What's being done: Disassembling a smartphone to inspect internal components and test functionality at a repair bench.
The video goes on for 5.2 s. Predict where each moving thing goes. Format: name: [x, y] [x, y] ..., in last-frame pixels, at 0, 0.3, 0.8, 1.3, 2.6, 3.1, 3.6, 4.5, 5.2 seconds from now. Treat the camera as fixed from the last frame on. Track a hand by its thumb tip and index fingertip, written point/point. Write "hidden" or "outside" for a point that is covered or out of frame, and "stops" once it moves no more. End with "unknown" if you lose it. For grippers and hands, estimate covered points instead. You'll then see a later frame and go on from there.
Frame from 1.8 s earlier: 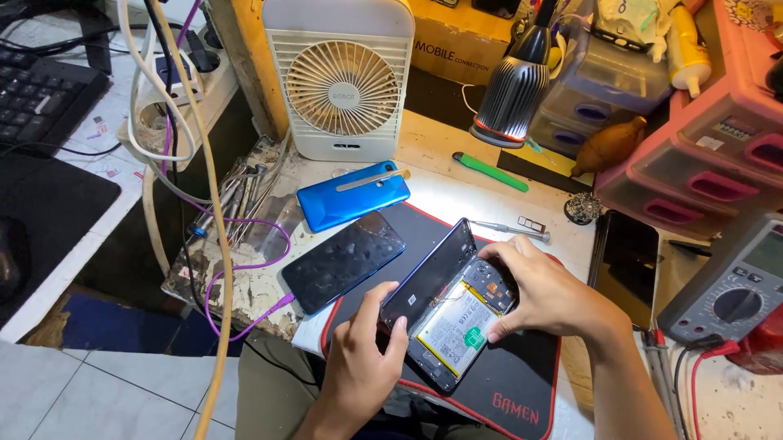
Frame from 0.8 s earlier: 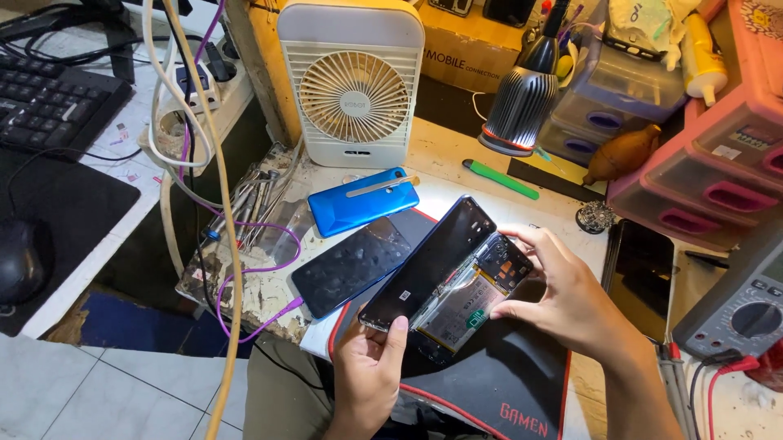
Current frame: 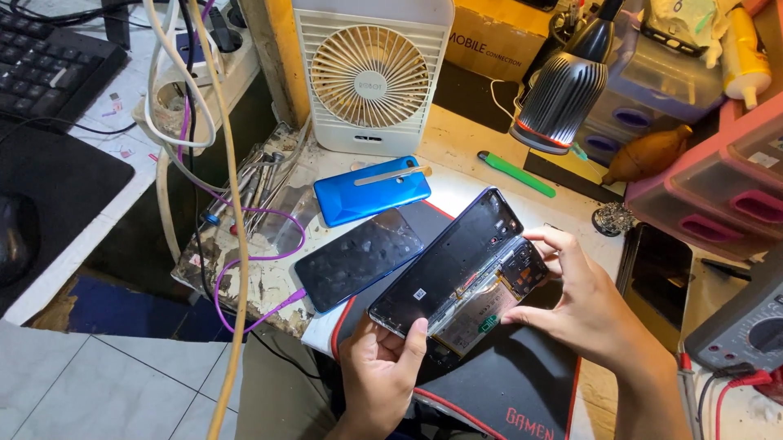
dark blue phone back cover: [445, 263] [456, 273] [458, 274] [451, 265] [450, 257] [456, 278] [436, 302] [440, 333] [442, 336]
opened phone body with exposed battery: [482, 306] [491, 307] [491, 308] [486, 313] [497, 303] [498, 322] [495, 330] [486, 338] [486, 339]
left hand: [423, 325]/[412, 316] [437, 341]/[417, 341] [437, 340]/[420, 337] [429, 322]/[415, 334] [424, 311]/[403, 295] [439, 325]/[426, 307] [448, 338]/[442, 347] [457, 354]/[453, 345] [451, 348]/[455, 338]
right hand: [506, 318]/[524, 242] [508, 316]/[529, 247] [503, 313]/[512, 248] [508, 330]/[517, 224] [519, 310]/[519, 275] [510, 343]/[523, 328] [501, 351]/[520, 345] [493, 356]/[514, 350] [494, 352]/[518, 351]

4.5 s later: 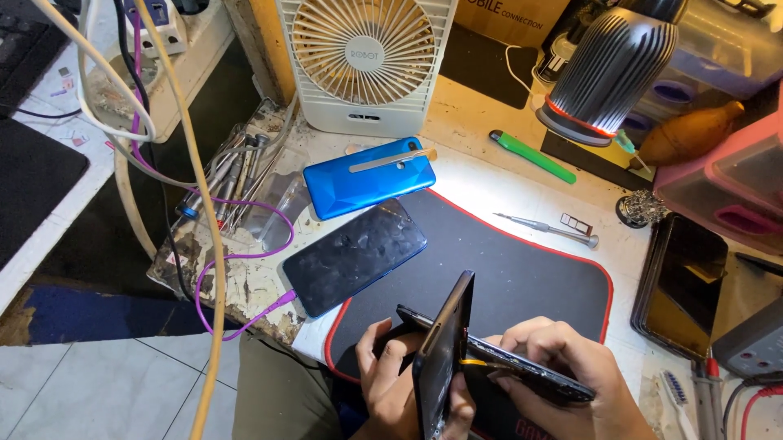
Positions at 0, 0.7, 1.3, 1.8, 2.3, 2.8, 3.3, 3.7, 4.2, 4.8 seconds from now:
dark blue phone back cover: [443, 352] [445, 357] [476, 346] [512, 351] [503, 335] [524, 337] [506, 324] [502, 323] [522, 329] [484, 323]
opened phone body with exposed battery: [495, 354] [495, 356] [499, 354] [513, 362] [510, 364] [524, 363] [536, 348] [540, 343] [549, 341] [510, 341]
left hand: [462, 380]/[458, 365] [456, 375]/[461, 359] [449, 377]/[455, 396] [444, 356]/[448, 368] [458, 365]/[444, 371] [444, 371]/[455, 334] [458, 378]/[473, 321] [505, 402]/[489, 335] [545, 396]/[495, 354] [476, 353]/[467, 294]
right hand: [503, 376]/[528, 371] [505, 372]/[532, 373] [510, 372]/[530, 369] [517, 378]/[534, 360] [531, 367]/[532, 343] [543, 330]/[531, 318] [546, 304]/[524, 319] [549, 302]/[527, 321] [551, 313]/[540, 339] [554, 308]/[534, 324]

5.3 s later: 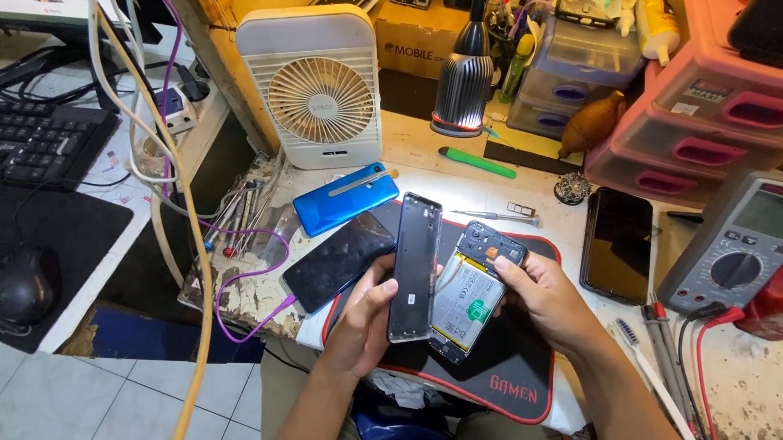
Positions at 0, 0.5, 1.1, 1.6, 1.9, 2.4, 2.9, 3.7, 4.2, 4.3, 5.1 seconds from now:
opened phone body with exposed battery: [473, 293] [468, 296] [469, 283] [466, 278] [466, 279] [462, 282] [461, 287] [458, 287] [452, 282] [441, 275] [441, 275]
left hand: [396, 282]/[412, 258] [385, 283]/[421, 260] [393, 284]/[414, 253] [399, 286]/[408, 249] [396, 283]/[404, 249] [396, 279]/[394, 245] [393, 274]/[395, 239] [403, 286]/[392, 238] [402, 283]/[387, 236] [403, 282]/[384, 237] [400, 281]/[389, 232]
right hand: [496, 261]/[482, 277] [496, 264]/[484, 277] [501, 266]/[482, 276] [503, 265]/[479, 266] [502, 264]/[481, 269] [480, 261]/[477, 260] [474, 260]/[477, 252] [473, 271]/[488, 238] [467, 257]/[481, 237] [477, 235]/[475, 222] [430, 260]/[430, 260]

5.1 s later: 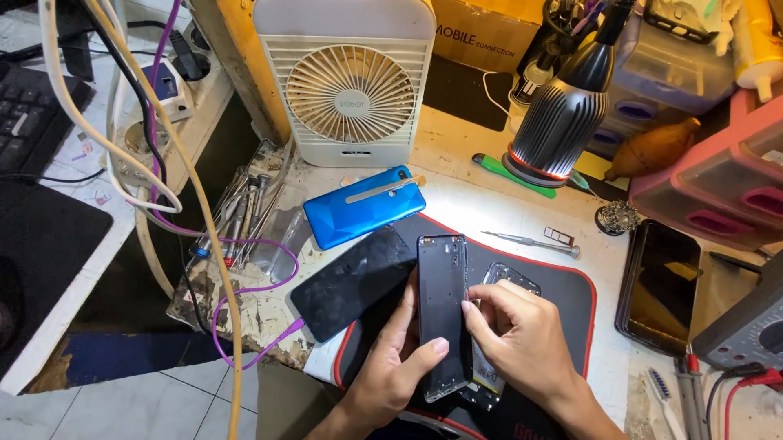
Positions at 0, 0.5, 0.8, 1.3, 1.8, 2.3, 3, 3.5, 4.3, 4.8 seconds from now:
dark blue phone back cover: [444, 315] [450, 323] [452, 325] [451, 326] [453, 324] [453, 325] [453, 332] stops
left hand: [441, 340]/[423, 269] [431, 335]/[434, 279] [436, 341]/[431, 278] [438, 344]/[431, 277] [435, 341]/[428, 277] [437, 343]/[427, 277] [448, 364]/[420, 275] [449, 361]/[419, 274] stops
right hand: [467, 305]/[467, 304] [470, 310]/[467, 308] [473, 305]/[463, 309] [471, 306]/[465, 303] [481, 300]/[468, 306] [473, 308]/[468, 312] [468, 311]/[460, 314] [472, 306]/[463, 312] [508, 292]/[498, 295] [470, 307]/[463, 306]

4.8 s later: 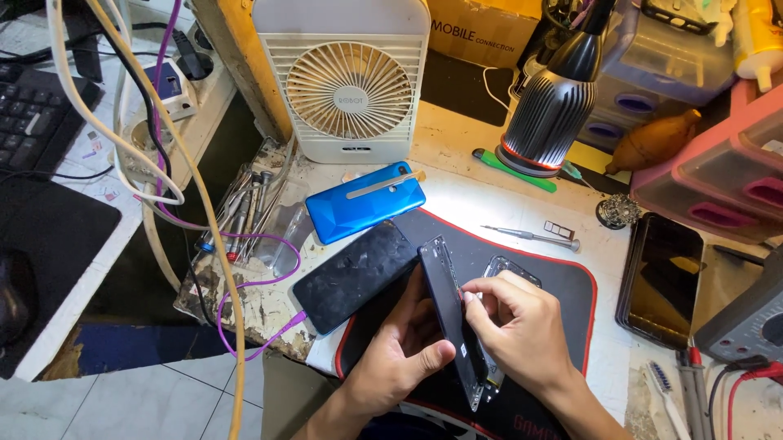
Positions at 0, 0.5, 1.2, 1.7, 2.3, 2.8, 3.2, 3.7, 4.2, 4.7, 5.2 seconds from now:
left hand: [450, 345]/[424, 263] [451, 348]/[427, 266] [451, 349]/[429, 268] [452, 354]/[433, 270] [453, 354]/[438, 270] [454, 357]/[436, 270] [457, 362]/[441, 275] [454, 358]/[433, 272] [456, 351]/[436, 268] [454, 352]/[431, 267] [458, 369]/[429, 266]

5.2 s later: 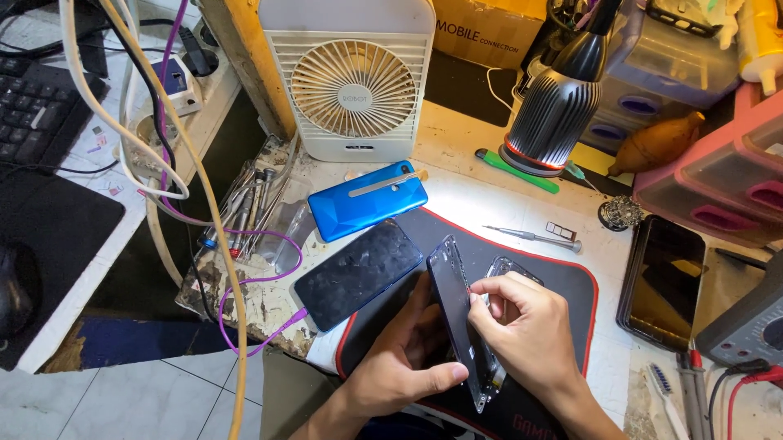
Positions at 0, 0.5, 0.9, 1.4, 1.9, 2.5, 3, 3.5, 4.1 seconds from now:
dark blue phone back cover: [460, 320] [458, 320] [459, 320] [460, 319] [460, 319] [459, 319] [459, 321] [453, 299] [426, 273]
opened phone body with exposed battery: [493, 350] [493, 350] [493, 350] [493, 350] [493, 350] [493, 350] [529, 348] [539, 335] [527, 349]
left hand: [460, 369]/[431, 265] [460, 366]/[429, 264] [461, 366]/[430, 265] [461, 362]/[429, 262] [462, 364]/[432, 263] [461, 362]/[428, 263] [462, 356]/[426, 264] [451, 337]/[424, 246] [420, 311]/[395, 212]
right hand: [479, 302]/[468, 301] [474, 299]/[467, 300] [474, 296]/[470, 300] [491, 289]/[487, 302] [476, 299]/[468, 299] [521, 279]/[516, 290] [512, 360]/[524, 270] [521, 314]/[547, 232] [503, 262]/[501, 226]

